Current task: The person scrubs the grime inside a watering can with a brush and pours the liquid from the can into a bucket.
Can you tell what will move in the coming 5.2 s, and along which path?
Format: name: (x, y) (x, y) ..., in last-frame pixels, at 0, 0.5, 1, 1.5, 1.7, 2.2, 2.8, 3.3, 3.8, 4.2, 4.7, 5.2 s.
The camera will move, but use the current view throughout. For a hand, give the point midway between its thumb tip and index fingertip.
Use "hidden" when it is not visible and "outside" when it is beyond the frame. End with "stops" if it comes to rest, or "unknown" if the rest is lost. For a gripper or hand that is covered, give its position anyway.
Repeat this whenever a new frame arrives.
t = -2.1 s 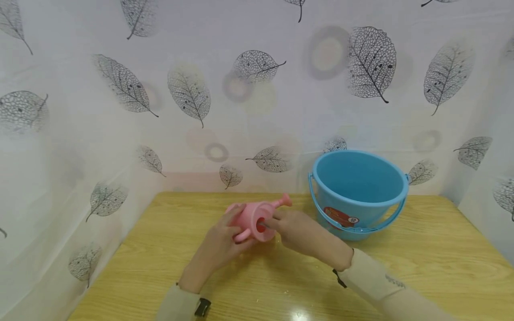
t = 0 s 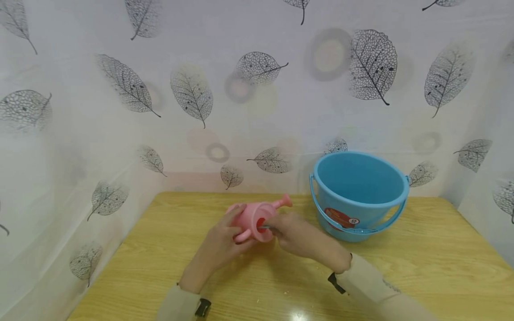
right hand: (267, 229) (267, 231) (281, 229) (270, 230) (265, 230) (267, 227) (274, 228) (284, 226) (273, 231) (266, 230) (268, 228) (280, 228)

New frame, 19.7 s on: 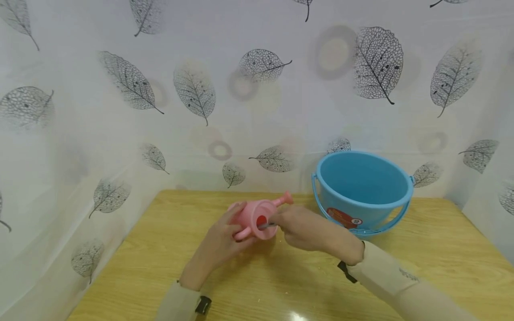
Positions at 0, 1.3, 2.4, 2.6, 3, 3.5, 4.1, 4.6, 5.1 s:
right hand: (278, 227) (266, 227) (273, 228) (270, 229) (274, 227) (272, 227) (271, 227) (278, 230) (270, 226)

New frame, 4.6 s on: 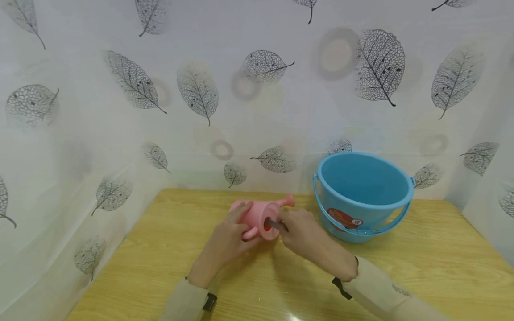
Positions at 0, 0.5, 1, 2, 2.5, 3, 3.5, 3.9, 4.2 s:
right hand: (279, 229) (272, 226) (272, 226) (276, 227) (270, 225) (275, 227) (275, 226) (268, 227) (268, 228)

